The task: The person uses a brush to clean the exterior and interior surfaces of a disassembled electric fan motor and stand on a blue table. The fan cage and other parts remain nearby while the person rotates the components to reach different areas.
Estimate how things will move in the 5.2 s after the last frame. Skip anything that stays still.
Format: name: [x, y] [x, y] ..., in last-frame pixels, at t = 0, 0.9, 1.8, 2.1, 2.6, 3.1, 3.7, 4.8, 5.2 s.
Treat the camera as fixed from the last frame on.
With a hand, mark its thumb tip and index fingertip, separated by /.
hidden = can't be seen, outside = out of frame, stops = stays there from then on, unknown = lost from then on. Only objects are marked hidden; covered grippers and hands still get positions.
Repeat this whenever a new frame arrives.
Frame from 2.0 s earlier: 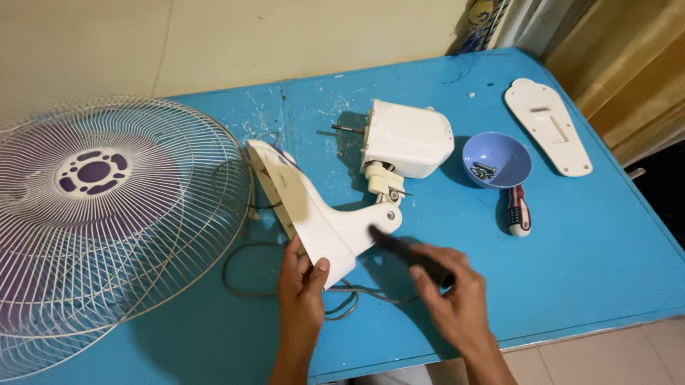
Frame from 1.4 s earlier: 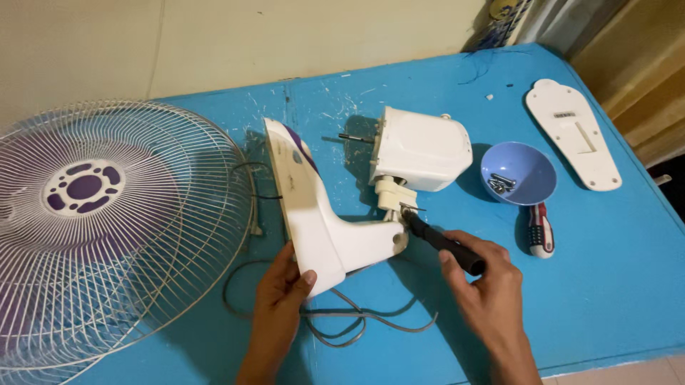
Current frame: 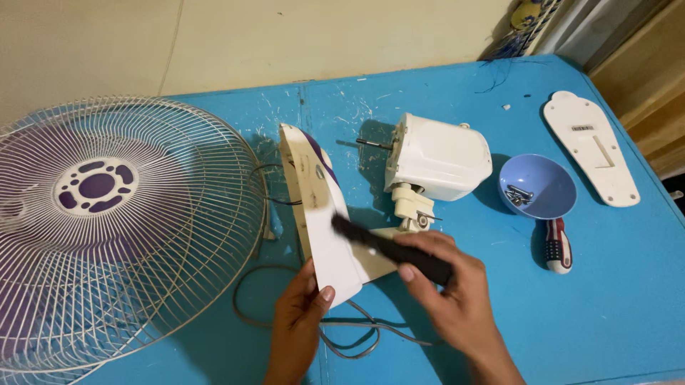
black cleaning brush: [392, 249] [351, 166] [378, 182] [367, 180] [390, 268] [400, 308] [402, 322] [427, 325] [424, 340]
left hand: [329, 288]/[324, 256] [327, 288]/[318, 255] [324, 288]/[313, 253] [324, 286]/[319, 253] [323, 281]/[315, 242] [325, 276]/[314, 238] [336, 306]/[303, 257] [348, 293]/[335, 256] [346, 295]/[331, 260]
right hand: [401, 268]/[401, 240] [364, 187]/[344, 156] [388, 197]/[379, 171] [384, 205]/[376, 176] [395, 287]/[390, 258] [402, 321]/[409, 290] [406, 340]/[415, 312] [424, 348]/[434, 321] [424, 365]/[434, 337]

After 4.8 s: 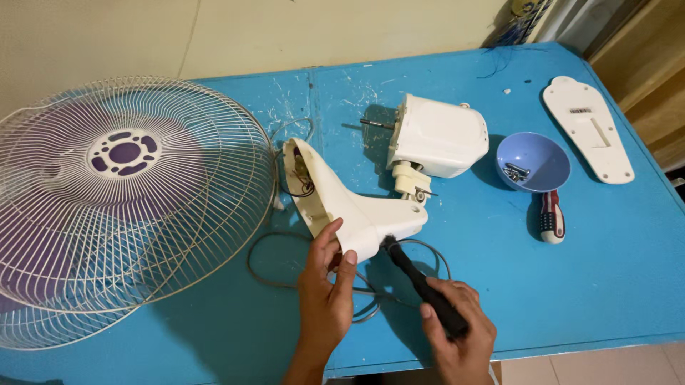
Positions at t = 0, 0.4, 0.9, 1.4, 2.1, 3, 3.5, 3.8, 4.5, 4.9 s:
black cleaning brush: [425, 288] [421, 302] [418, 297] [393, 301] [430, 268] [454, 223] [445, 219] [440, 200] [456, 220] [465, 228]
left hand: [351, 253]/[340, 221] [349, 255]/[336, 224] [347, 257]/[339, 228] [352, 274]/[337, 237] [338, 244]/[329, 219] [337, 263]/[341, 252] [344, 271]/[343, 251] [343, 271]/[345, 252] [353, 260]/[354, 238] [342, 231]/[344, 206]
right hand: [421, 309]/[432, 284] [421, 324]/[431, 298] [419, 320]/[429, 293] [405, 318]/[411, 290] [435, 286]/[441, 266] [453, 234]/[458, 218] [441, 230]/[446, 213] [436, 190]/[447, 192] [457, 225]/[463, 213] [469, 234]/[474, 221]

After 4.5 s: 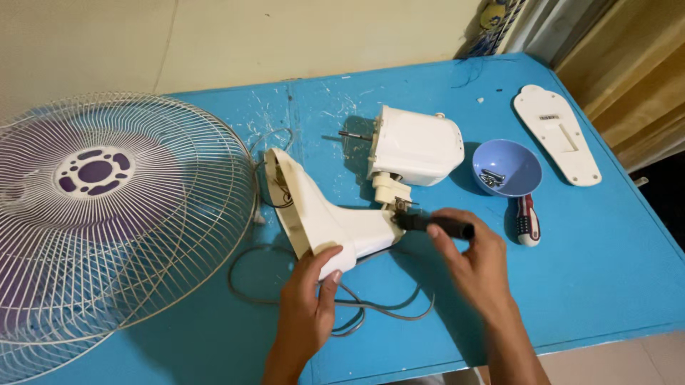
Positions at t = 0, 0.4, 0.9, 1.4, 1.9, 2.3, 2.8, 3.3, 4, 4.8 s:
white plastic fan stand: [323, 221] [325, 208] [332, 198] [330, 197] [330, 197] [336, 199] [331, 199] [330, 204] [334, 202] [354, 196]
black cleaning brush: [433, 225] [442, 232] [448, 238] [443, 214] [456, 221] [406, 243] [402, 241] [387, 261] [381, 264] [399, 260]
left hand: [335, 269]/[335, 248] [323, 241]/[324, 216] [317, 224]/[310, 191] [312, 228]/[305, 194] [312, 231]/[303, 199] [321, 224]/[316, 190] [321, 220]/[314, 185] [319, 232]/[315, 194] [308, 225]/[317, 187] [346, 208]/[348, 169]
right hand: [435, 230]/[440, 218] [446, 238]/[451, 225] [445, 253]/[453, 238] [459, 210]/[449, 211] [456, 225]/[459, 215] [414, 252]/[418, 234] [401, 254]/[406, 235] [391, 266]/[397, 245] [381, 274]/[388, 249] [396, 278]/[409, 255]

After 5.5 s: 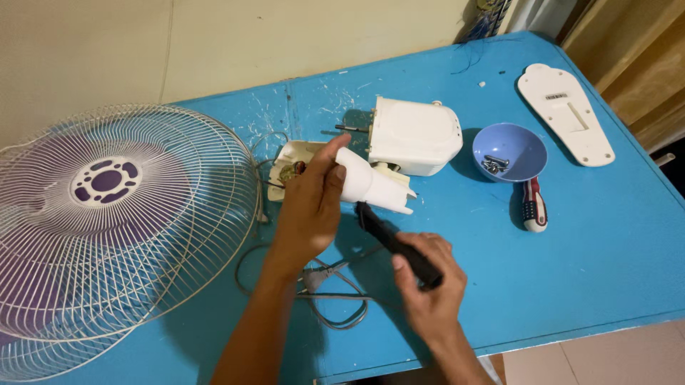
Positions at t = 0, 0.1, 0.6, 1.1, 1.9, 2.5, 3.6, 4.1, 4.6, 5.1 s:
white plastic fan stand: [351, 180] [350, 179] [343, 184] [337, 187] [340, 198] [341, 177] [340, 191] [342, 162] [360, 161] [351, 162]
black cleaning brush: [399, 246] [410, 236] [428, 229] [428, 236] [438, 227] [432, 231] [443, 213] [462, 199] [460, 210] [421, 244]
left hand: [339, 167]/[344, 136] [338, 170]/[343, 139] [328, 182]/[330, 148] [322, 185]/[317, 149] [330, 204]/[308, 167] [323, 173]/[298, 134] [313, 196]/[306, 160] [320, 148]/[313, 114] [349, 144]/[335, 114] [313, 161]/[316, 150]
right hand: [394, 256]/[403, 236] [409, 242]/[416, 226] [422, 238]/[430, 223] [425, 245]/[434, 227] [431, 236]/[441, 219] [428, 242]/[441, 221] [436, 223]/[444, 205] [471, 203]/[465, 192] [469, 216]/[466, 201] [421, 267]/[424, 239]

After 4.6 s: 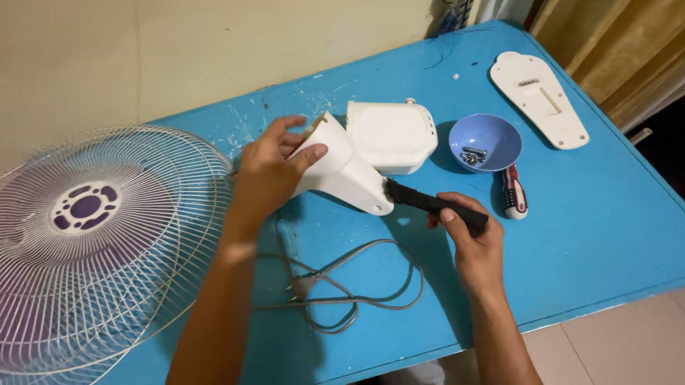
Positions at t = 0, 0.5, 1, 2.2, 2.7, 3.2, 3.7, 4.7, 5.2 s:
white plastic fan stand: [332, 167] [323, 169] [321, 167] [325, 164] [311, 185] [313, 185] [307, 172] [313, 160] [313, 159]
black cleaning brush: [436, 206] [398, 245] [395, 248] [349, 228] [361, 195] [348, 174] [297, 245] [264, 296] [303, 269]
left hand: [318, 151]/[302, 123] [285, 171]/[288, 160] [270, 190]/[265, 179] [259, 213]/[250, 214] [261, 237]/[260, 228] [266, 255]/[251, 238] [256, 262]/[237, 250] [233, 251]/[225, 228] [229, 233]/[225, 217]
right hand: [444, 212]/[441, 198] [401, 268]/[400, 240] [392, 272]/[395, 245] [350, 245]/[352, 220] [355, 216]/[359, 193] [342, 189]/[344, 165] [302, 264]/[292, 237] [275, 317]/[259, 294] [312, 289]/[309, 265]

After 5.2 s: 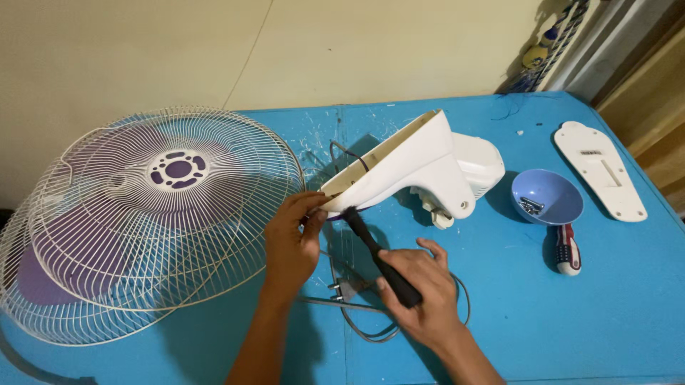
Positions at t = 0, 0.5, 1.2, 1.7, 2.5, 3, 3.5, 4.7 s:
white plastic fan stand: [412, 164] [411, 161] [407, 170] [407, 172] [423, 169] [426, 164] [419, 157] [409, 183]
black cleaning brush: [382, 258] [437, 222] [476, 197] [492, 169] [401, 242] [364, 262] [429, 223] [513, 234]
left hand: [322, 211]/[323, 196] [322, 209]/[323, 195] [325, 215]/[327, 199] [329, 220]/[331, 206] [330, 212]/[329, 201] [334, 204]/[336, 198] [325, 197]/[324, 192] [328, 229]/[343, 227]
right hand: [385, 278]/[390, 255] [424, 241]/[434, 220] [463, 214]/[477, 195] [486, 178]/[496, 159] [387, 270]/[394, 242] [368, 285]/[370, 259] [422, 244]/[433, 221] [511, 246]/[517, 228]

